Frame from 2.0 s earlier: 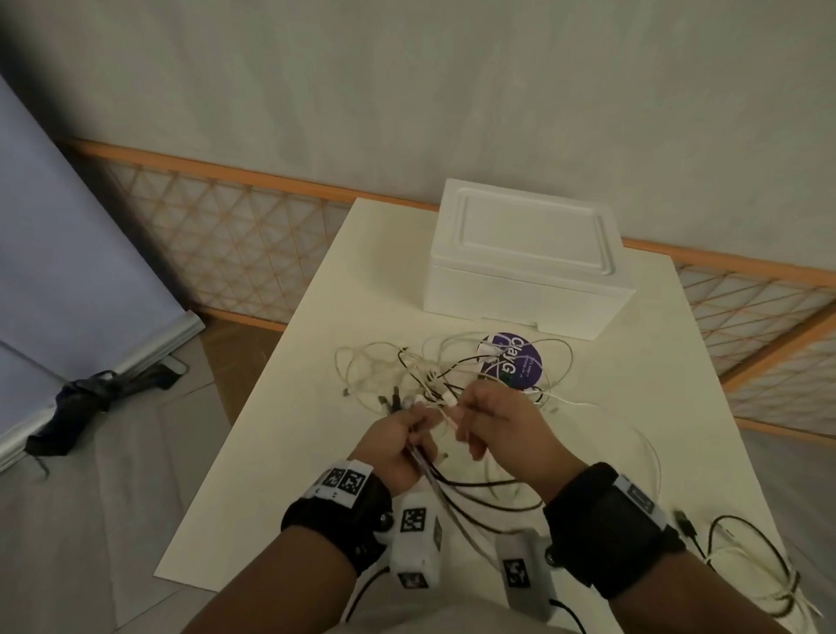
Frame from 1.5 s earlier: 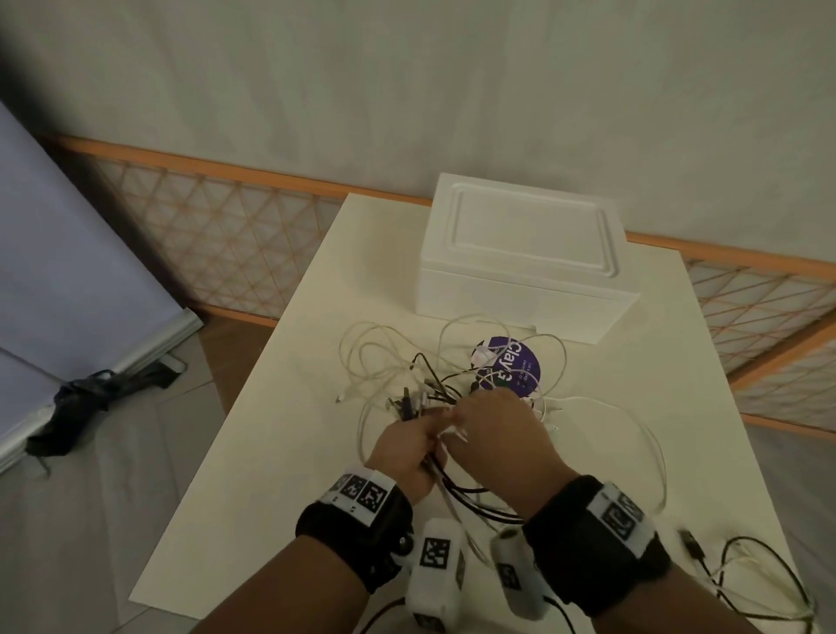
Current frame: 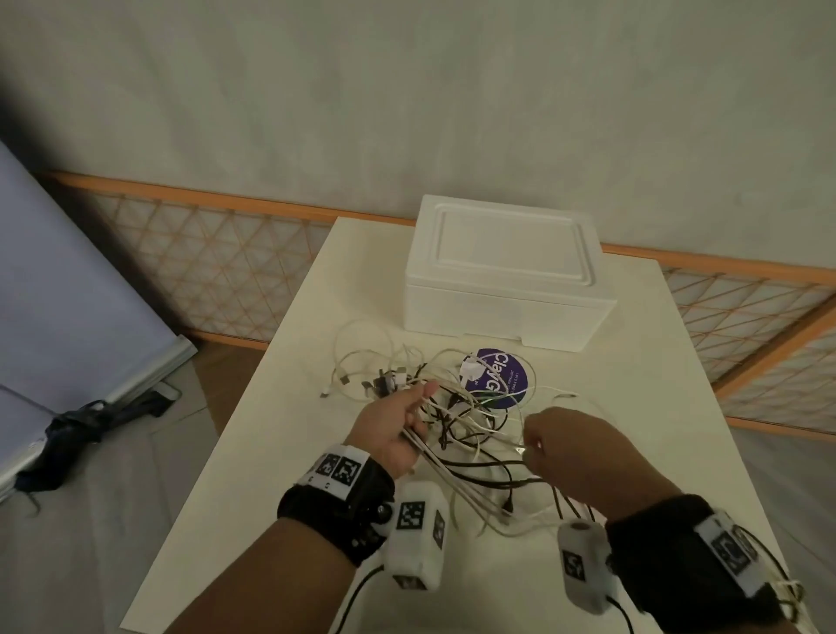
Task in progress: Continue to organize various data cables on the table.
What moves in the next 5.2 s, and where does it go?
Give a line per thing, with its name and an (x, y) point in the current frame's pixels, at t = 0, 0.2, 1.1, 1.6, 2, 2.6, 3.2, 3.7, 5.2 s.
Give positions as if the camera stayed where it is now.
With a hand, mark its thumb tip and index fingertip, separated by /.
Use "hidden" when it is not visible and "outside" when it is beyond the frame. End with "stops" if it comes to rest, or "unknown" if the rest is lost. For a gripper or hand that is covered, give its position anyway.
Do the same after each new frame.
bundle of black and white data cables: (444, 465) (455, 483) (451, 471) (423, 464) (434, 451) (414, 454) (400, 486) (374, 481) (371, 525)
tangle of loose white and black cables: (457, 408) (449, 396) (463, 396) (458, 410) (454, 413) (435, 398) (420, 407) stops
left hand: (423, 389)/(429, 388) (461, 408)/(463, 409) (459, 395)/(453, 393) (412, 384)/(408, 388) (398, 368)/(416, 371) (368, 368)/(371, 388) (367, 389)/(361, 404) (312, 398)/(301, 418) (315, 438)/(313, 470)
right hand: (525, 442)/(522, 442) (471, 419)/(463, 407) (503, 403)/(488, 373) (487, 290)/(481, 299) (463, 370)/(484, 403) (604, 416)/(626, 448) (516, 522)/(536, 538) (694, 482)/(756, 513) (464, 371)/(464, 375)

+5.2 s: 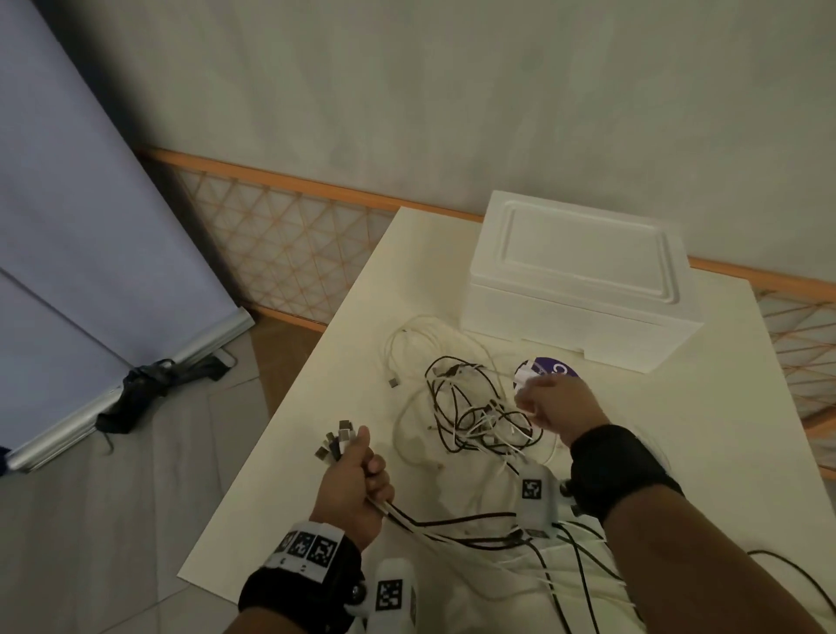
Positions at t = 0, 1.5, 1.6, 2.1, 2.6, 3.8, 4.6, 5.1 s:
bundle of black and white data cables: (415, 526) (445, 479) (458, 479) (457, 502) (402, 465) (434, 496) (471, 495) (491, 487)
tangle of loose white and black cables: (468, 405) (525, 468) (535, 466) (513, 461) (492, 457) (529, 433) (549, 456) (535, 443)
left hand: (367, 429)/(363, 461) (388, 379)/(402, 380) (413, 376)/(425, 376) (457, 398)/(471, 404) (330, 359)/(316, 381) (428, 378)/(441, 378) (510, 403)/(510, 410) (529, 389)/(512, 381)
right hand: (523, 381)/(521, 385) (690, 551)/(690, 543) (641, 516)/(630, 475) (454, 425)/(445, 417) (528, 464)/(519, 470) (536, 377)/(541, 397) (534, 341)/(515, 364) (532, 336)/(522, 353)

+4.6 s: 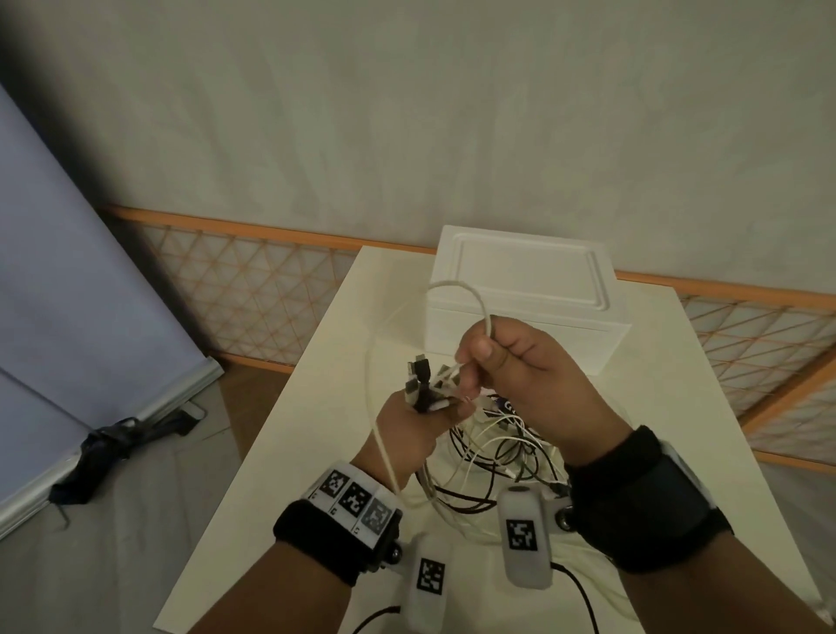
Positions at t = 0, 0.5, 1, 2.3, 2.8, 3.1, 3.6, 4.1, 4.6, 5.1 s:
bundle of black and white data cables: (438, 490) (454, 480) (430, 516) (366, 554) (395, 548) (406, 532) (422, 504) (426, 485) (439, 467) (411, 469)
tangle of loose white and black cables: (499, 442) (494, 441) (510, 427) (510, 427) (509, 419) (510, 405) (487, 415) (493, 406) (487, 404) (482, 403)
left hand: (466, 403)/(464, 408) (480, 388)/(464, 383) (406, 411)/(403, 434) (297, 436)/(281, 480) (353, 424)/(336, 460) (381, 414)/(371, 444) (428, 408)/(434, 406) (410, 393)/(407, 398) (419, 363)/(421, 384) (377, 354)/(377, 359)
right hand: (466, 336)/(455, 358) (476, 341)/(468, 356) (638, 397)/(646, 368) (524, 488)/(534, 472) (463, 447)/(475, 449) (473, 408)/(477, 425) (488, 402)/(465, 369) (488, 342)/(495, 346) (428, 406)/(427, 406) (494, 365)/(495, 371)

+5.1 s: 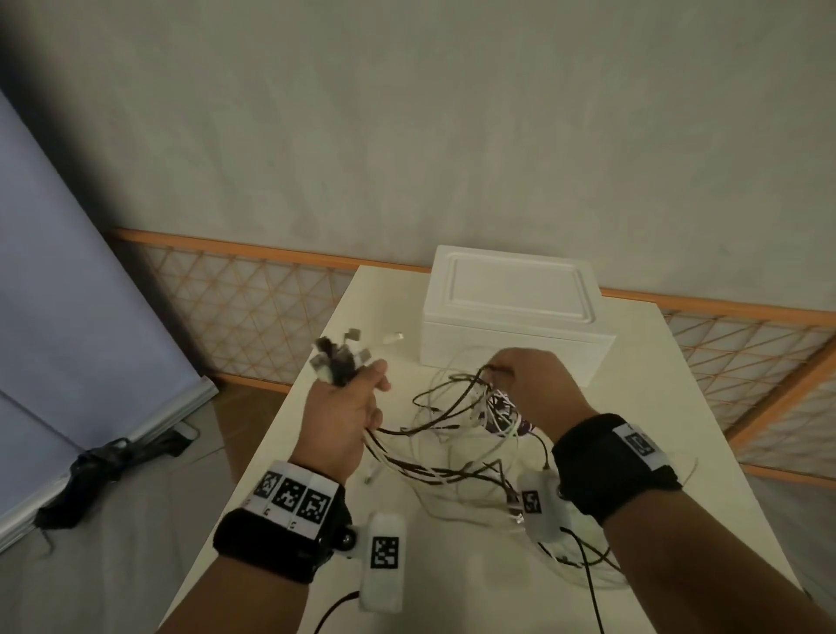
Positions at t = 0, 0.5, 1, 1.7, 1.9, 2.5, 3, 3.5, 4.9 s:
bundle of black and white data cables: (411, 468) (449, 442) (449, 416) (445, 437) (414, 463) (425, 516) (412, 493) (422, 520) (511, 469)
tangle of loose white and black cables: (477, 408) (482, 407) (485, 406) (490, 417) (493, 423) (493, 423) (493, 423) (487, 412) (544, 375)
left hand: (379, 360)/(379, 365) (472, 363)/(467, 356) (441, 311)/(428, 307) (454, 322)/(445, 323) (421, 354)/(408, 351) (438, 422)/(428, 440) (354, 404)/(363, 409) (371, 430)/(385, 430) (475, 377)/(486, 377)
right hand: (487, 371)/(489, 377) (459, 352)/(466, 342) (509, 411)/(517, 414) (424, 385)/(424, 345) (506, 352)/(508, 362) (425, 524)/(436, 445) (468, 543)/(493, 527) (521, 450)/(513, 449) (554, 481)/(562, 488)

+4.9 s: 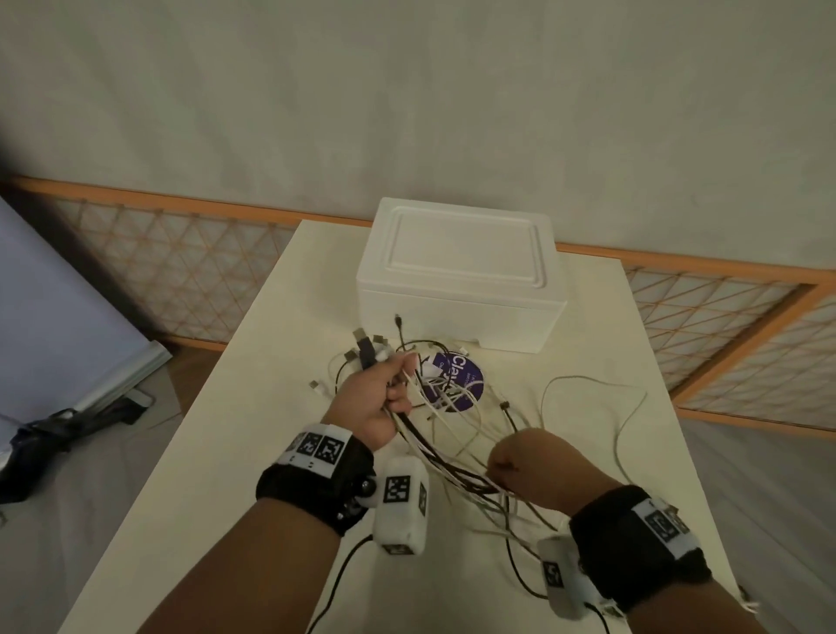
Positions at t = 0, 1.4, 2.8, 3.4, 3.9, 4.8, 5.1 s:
bundle of black and white data cables: (438, 457) (378, 475) (414, 462) (393, 469) (385, 479) (383, 486) (360, 539)
tangle of loose white and black cables: (441, 379) (436, 405) stops
left hand: (402, 356)/(415, 356) (311, 385)/(316, 405) (419, 346)/(417, 369) (366, 344)/(361, 389) (365, 344)/(355, 386) (388, 391)/(387, 420) (272, 448)/(264, 472)
right hand: (483, 467)/(493, 472) (434, 506)/(436, 494) (456, 362)/(444, 327) (399, 412)/(405, 418) (371, 432)/(364, 402) (359, 536)/(363, 452) (449, 556)/(458, 528)

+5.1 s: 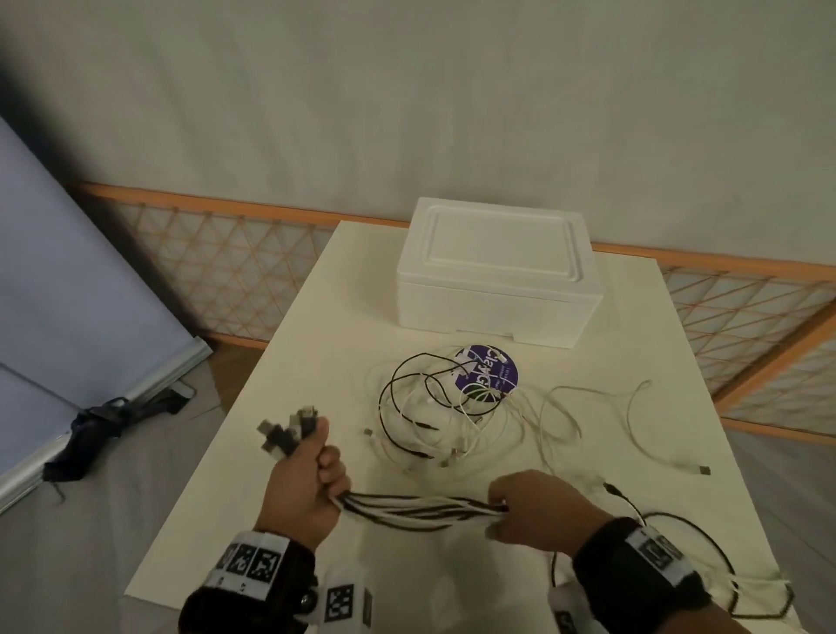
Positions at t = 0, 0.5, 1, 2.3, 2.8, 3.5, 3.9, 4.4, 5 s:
bundle of black and white data cables: (405, 510) (376, 544) (391, 518) (410, 448) (437, 457) (439, 459) (428, 462) (429, 450) (419, 445)
tangle of loose white and black cables: (441, 403) (431, 403) (434, 398) (414, 369) (466, 370) (445, 383) (449, 384) (439, 384) (433, 382)
left hand: (324, 420)/(319, 441) (344, 459)/(343, 460) (370, 426)/(371, 428) (357, 354)/(363, 357) (424, 383)/(431, 389) (396, 377)/(404, 379) (414, 384)/(420, 388) (399, 366)/(406, 371) (404, 372)/(412, 375)
right hand: (488, 533)/(496, 508) (437, 450)/(431, 436) (449, 421)/(447, 422) (656, 461)/(652, 468) (430, 406)/(420, 391) (563, 436)/(555, 423) (450, 428)/(451, 433) (468, 393)/(466, 412) (426, 423)/(438, 432)

